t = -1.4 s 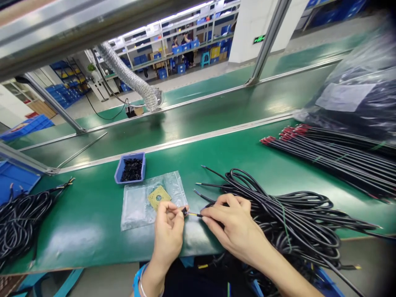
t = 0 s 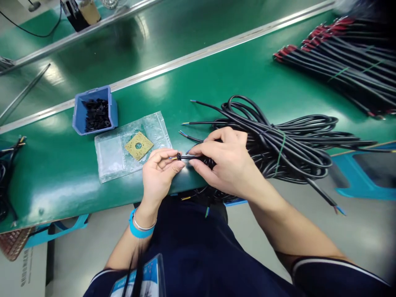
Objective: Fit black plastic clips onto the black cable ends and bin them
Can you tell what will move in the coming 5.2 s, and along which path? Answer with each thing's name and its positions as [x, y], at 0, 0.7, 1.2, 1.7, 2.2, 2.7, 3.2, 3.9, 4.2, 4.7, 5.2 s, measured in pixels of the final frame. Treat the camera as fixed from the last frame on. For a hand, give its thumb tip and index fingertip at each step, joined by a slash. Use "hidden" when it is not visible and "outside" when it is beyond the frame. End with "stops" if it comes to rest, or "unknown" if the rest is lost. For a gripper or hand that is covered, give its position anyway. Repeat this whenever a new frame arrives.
black cable bundle with green tie: [280, 145] [278, 147] [276, 147] [265, 131] [274, 144] [273, 145] [275, 145] [273, 149] [268, 147] [272, 143] [278, 145]
black plastic clip: [179, 156] [187, 160] [185, 157] [184, 158] [188, 164] [188, 162] [189, 166] [189, 179] [187, 177] [184, 173] [184, 173]
left hand: [187, 163]/[175, 153] [193, 164]/[188, 159] [191, 162]/[185, 156] [190, 163]/[185, 157] [188, 167]/[186, 162] [189, 166]/[188, 156] [183, 170]/[178, 160] [195, 180]/[193, 179] [186, 173]/[189, 176] [127, 145]/[131, 143] [105, 116]/[103, 117]

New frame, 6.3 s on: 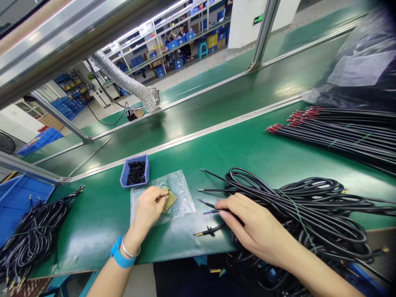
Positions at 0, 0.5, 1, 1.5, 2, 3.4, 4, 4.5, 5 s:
black plastic clip: [210, 231] [210, 231] [210, 231] [210, 231] hidden hidden hidden hidden [213, 239]
black plastic clip: [166, 192] [171, 197] [180, 200] [205, 211] [211, 216] [225, 216] [225, 217] hidden hidden
left hand: [165, 196]/[168, 195] [170, 198]/[171, 202] [178, 198]/[179, 205] [208, 214]/[200, 218] [226, 225]/[216, 212] [229, 222]/[222, 205] [219, 221]/[214, 207] [236, 277]/[239, 252] [204, 231]/[206, 233]
right hand: [224, 210]/[217, 211] [223, 211]/[218, 211] [229, 212]/[224, 211] [231, 214]/[225, 214] [233, 213]/[229, 217] [231, 212]/[230, 221] [230, 215]/[231, 224] [213, 207]/[217, 209] [222, 211]/[214, 213]

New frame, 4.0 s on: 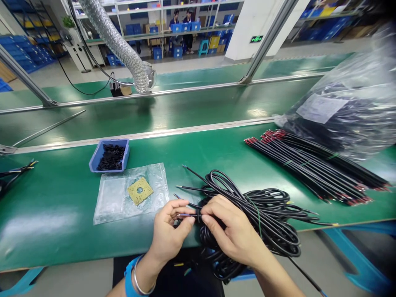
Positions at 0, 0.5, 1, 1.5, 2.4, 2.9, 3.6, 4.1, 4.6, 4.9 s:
black cable bundle with green tie: [256, 214] [257, 217] [257, 217] [257, 214] [258, 212] [258, 210] [260, 213] [265, 215] stops
black plastic clip: hidden hidden hidden hidden hidden [118, 162] [139, 194] [176, 201] [179, 203] [179, 204]
left hand: [192, 218]/[189, 204] [198, 271]/[205, 248] [177, 227]/[178, 229] [113, 152]/[114, 152] [112, 160]/[117, 158] [117, 161]/[118, 159] [148, 191]/[149, 195] [174, 198]/[172, 206] [180, 207]/[172, 200] [181, 210]/[171, 202]
right hand: [205, 215]/[204, 222] [187, 203]/[190, 206] [196, 209]/[188, 210] [198, 208]/[186, 207] [199, 208]/[186, 205] [199, 207]/[186, 204] [198, 205]/[192, 206] [199, 204]/[194, 211] [202, 204]/[195, 207] [201, 205]/[200, 213]

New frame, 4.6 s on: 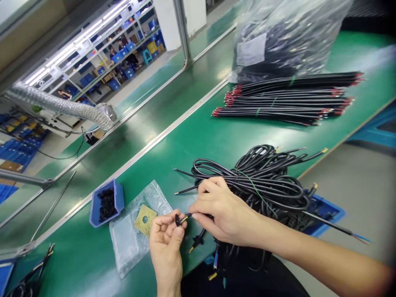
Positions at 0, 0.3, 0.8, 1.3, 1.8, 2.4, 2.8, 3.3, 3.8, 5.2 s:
black cable bundle with green tie: [254, 185] [257, 186] [251, 184] [250, 184] [249, 184] [247, 190] [244, 189] [244, 194] [235, 211] [226, 203]
black plastic clip: [178, 220] [180, 221] [185, 218] [191, 219] [194, 219] [195, 219] [196, 219] [199, 226] [193, 223] hidden
left hand: [180, 225]/[171, 221] [184, 227]/[173, 222] [186, 222]/[181, 212] [199, 223]/[191, 215] [201, 219]/[195, 212] [202, 227]/[188, 209] [196, 225]/[188, 212] [199, 231]/[198, 223] [194, 233]/[188, 217] [118, 201]/[116, 202]
right hand: [195, 211]/[192, 218] [196, 212]/[200, 220] [198, 210]/[201, 218] [202, 214]/[206, 223] [200, 212]/[202, 222] [200, 212]/[205, 224] [199, 214]/[202, 225] [199, 218]/[202, 228] [191, 185]/[187, 187] [187, 240]/[174, 241]

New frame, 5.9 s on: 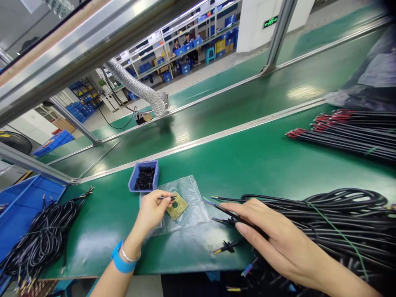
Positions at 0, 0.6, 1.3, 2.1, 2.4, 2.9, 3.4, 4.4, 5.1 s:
black cable bundle with green tie: [322, 220] [329, 222] [331, 222] [336, 224] [334, 224] [333, 224] [328, 224] [295, 229] [301, 229]
black plastic clip: [173, 199] [187, 210] [198, 219] [207, 228] [218, 239] [226, 240] [225, 236] [229, 247] [224, 246]
left hand: [170, 197]/[173, 196] [184, 204]/[185, 211] [197, 221]/[192, 220] [218, 237]/[209, 222] [232, 248]/[221, 231] [244, 250]/[232, 232] [218, 237]/[214, 228] [219, 244]/[225, 236] [198, 235]/[212, 238]
right hand: [239, 222]/[220, 206] [236, 225]/[226, 224] [234, 227]/[223, 225] [234, 230]/[228, 230] [236, 234]/[232, 236] [237, 236]/[237, 247] [233, 234]/[228, 235] [244, 195]/[242, 199] [255, 208]/[239, 200]

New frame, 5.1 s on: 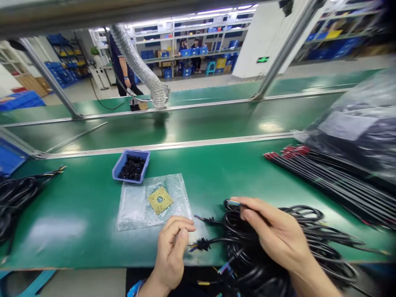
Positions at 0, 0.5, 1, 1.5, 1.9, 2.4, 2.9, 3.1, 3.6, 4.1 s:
black cable bundle with green tie: [282, 233] [278, 221] [282, 217] [300, 228] [296, 222] [307, 226] [311, 226] [310, 224] [309, 226] [307, 227]
black plastic clip: hidden hidden [136, 165] [169, 194] [178, 197] [193, 203] [212, 208] [211, 212] [223, 213] [232, 218]
left hand: [185, 231]/[197, 235] [137, 159]/[143, 159] [136, 162]/[132, 163] [165, 196]/[168, 197] [170, 200]/[170, 209] [192, 202]/[186, 208] [215, 212]/[203, 214] [220, 221]/[202, 204] [231, 221]/[221, 208] [241, 224]/[236, 215]
right hand: [243, 211]/[231, 202] [231, 218]/[222, 210] [229, 216]/[220, 209] [240, 214]/[232, 209] [239, 213]/[231, 210] [242, 212]/[236, 214] [245, 214]/[235, 214] [244, 215]/[236, 216] [248, 216]/[238, 218] [242, 216]/[240, 228]

